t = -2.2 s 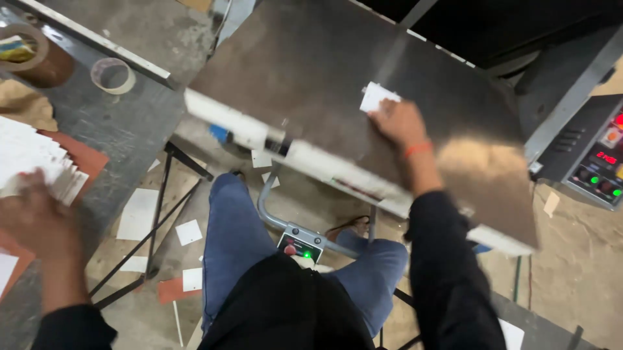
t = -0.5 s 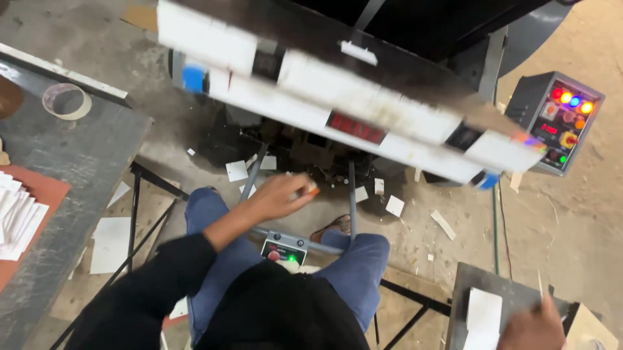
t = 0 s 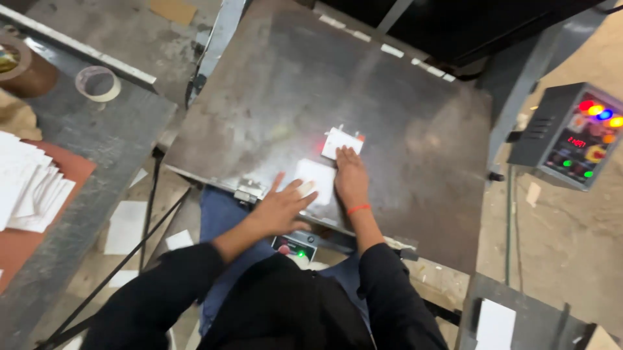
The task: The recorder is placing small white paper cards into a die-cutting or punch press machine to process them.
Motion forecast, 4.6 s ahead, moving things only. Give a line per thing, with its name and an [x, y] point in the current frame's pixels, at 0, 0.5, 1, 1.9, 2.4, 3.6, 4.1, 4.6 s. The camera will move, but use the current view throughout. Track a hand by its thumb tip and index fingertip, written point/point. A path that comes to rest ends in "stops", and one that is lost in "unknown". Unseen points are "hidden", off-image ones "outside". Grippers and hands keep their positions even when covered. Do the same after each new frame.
white paper card: [314, 181] outside hidden hidden hidden hidden hidden hidden
white paper card: [343, 144] [370, 53] hidden hidden [348, 132] hidden hidden hidden
white paper card: hidden hidden hidden [502, 320] [366, 145] hidden hidden [403, 67]
left hand: [303, 219]/[311, 190] [12, 236]/[4, 219] [243, 194]/[241, 188] [289, 217]/[284, 215] [349, 183]/[351, 147] [274, 226]/[279, 219] [288, 232]/[288, 229] [324, 219]/[321, 217]
right hand: [346, 163]/[341, 147] [362, 57]/[377, 41] [439, 261]/[439, 259] [517, 341]/[517, 331] [374, 170]/[373, 150] [476, 290]/[478, 287] unknown

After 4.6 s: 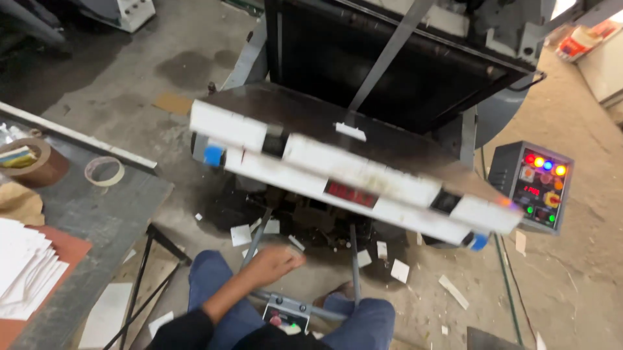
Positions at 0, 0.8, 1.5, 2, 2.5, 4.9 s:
white paper card: [350, 131] [105, 233] hidden hidden hidden hidden
white paper card: hidden [328, 176] hidden hidden [347, 126] hidden
left hand: [299, 263]/[297, 262] [101, 257]/[108, 239] [208, 265]/[206, 251] [268, 308]/[265, 306] [311, 258]/[309, 255] [257, 259]/[254, 258]

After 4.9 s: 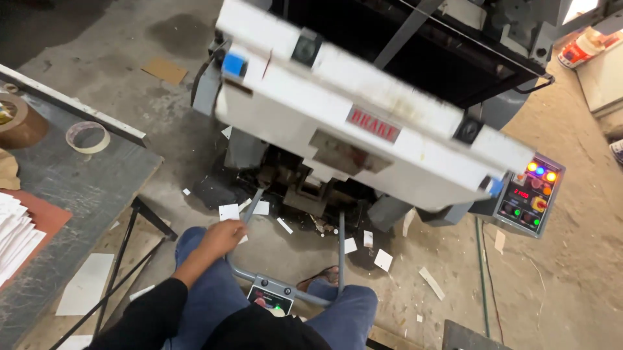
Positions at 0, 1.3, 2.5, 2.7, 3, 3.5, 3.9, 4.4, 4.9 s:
white paper card: hidden hidden hidden [349, 112] [323, 170] outside outside hidden hidden
white paper card: hidden hidden hidden [512, 300] [342, 184] [331, 147] hidden hidden hidden
left hand: [249, 232]/[246, 231] outside [278, 250]/[268, 248] [322, 233]/[309, 231] [328, 218]/[329, 187] [42, 226]/[20, 215] [16, 251]/[12, 238] [251, 272]/[244, 270] [263, 261]/[262, 261]
right hand: [532, 330]/[536, 321] [363, 136]/[365, 132] unknown

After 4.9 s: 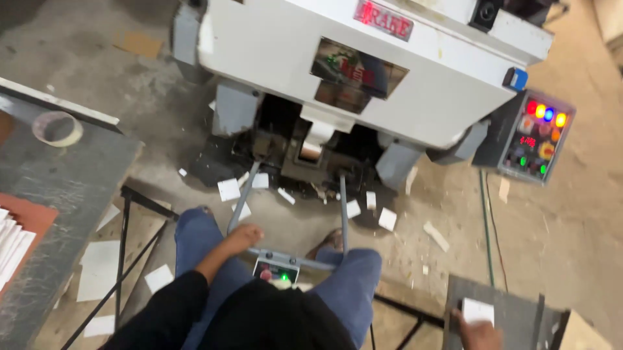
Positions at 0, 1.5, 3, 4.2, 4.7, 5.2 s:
white paper card: [478, 313] [470, 301] [309, 150] [303, 154] hidden hidden
left hand: [265, 236]/[264, 236] [304, 240]/[311, 202] [291, 258]/[294, 253] [267, 258]/[266, 258] [255, 254]/[252, 246] [306, 262]/[313, 253]
right hand: [451, 325]/[464, 322] [457, 294]/[472, 305] [316, 174]/[309, 160] [311, 149]/[315, 145] [375, 256]/[373, 248] [456, 319]/[464, 333]

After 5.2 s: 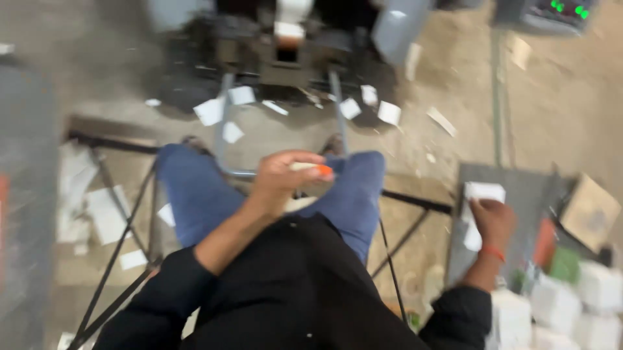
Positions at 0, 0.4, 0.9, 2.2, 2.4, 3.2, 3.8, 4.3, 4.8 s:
white paper card: hidden hidden outside [106, 153] [87, 175] hidden hidden hidden hidden
white paper card: [485, 196] [486, 206] [517, 214] hidden hidden hidden [287, 62] outside hidden
white paper card: hidden hidden hidden hidden hidden [487, 210] [333, 66] [305, 22] hidden
left hand: [314, 172]/[319, 162] [315, 181]/[320, 164] [322, 188]/[319, 165] unknown
right hand: [470, 199]/[477, 211] [474, 211]/[477, 212] [493, 207]/[495, 204] [348, 26]/[350, 10] [456, 170]/[471, 168] [478, 216]/[481, 212] [343, 99]/[341, 80] [303, 40]/[308, 35] [412, 97]/[422, 84]

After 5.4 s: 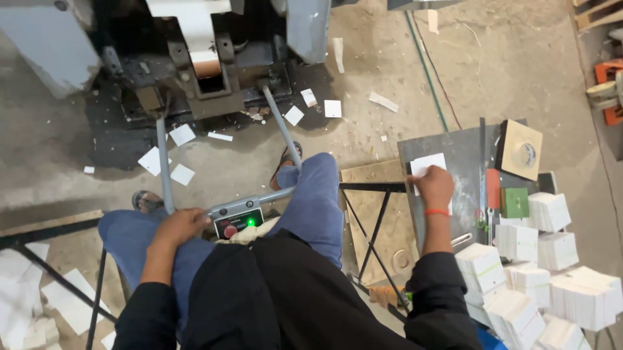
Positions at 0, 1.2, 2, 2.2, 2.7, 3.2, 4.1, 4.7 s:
white paper card: hidden [178, 191] outside hidden hidden hidden hidden hidden
white paper card: [428, 168] [193, 97] hidden hidden hidden outside outside hidden
white paper card: hidden hidden hidden hidden [426, 177] [364, 141] [181, 38] hidden
left hand: [207, 219]/[204, 214] [195, 224]/[183, 198] [29, 280]/[15, 267] [135, 228]/[130, 221] [207, 219]/[205, 215] [222, 207]/[221, 194] outside [72, 267]/[66, 258]
right hand: [409, 176]/[424, 176] [220, 118]/[201, 103] [345, 133]/[343, 129] [397, 160]/[407, 156] [422, 181]/[427, 187] unknown

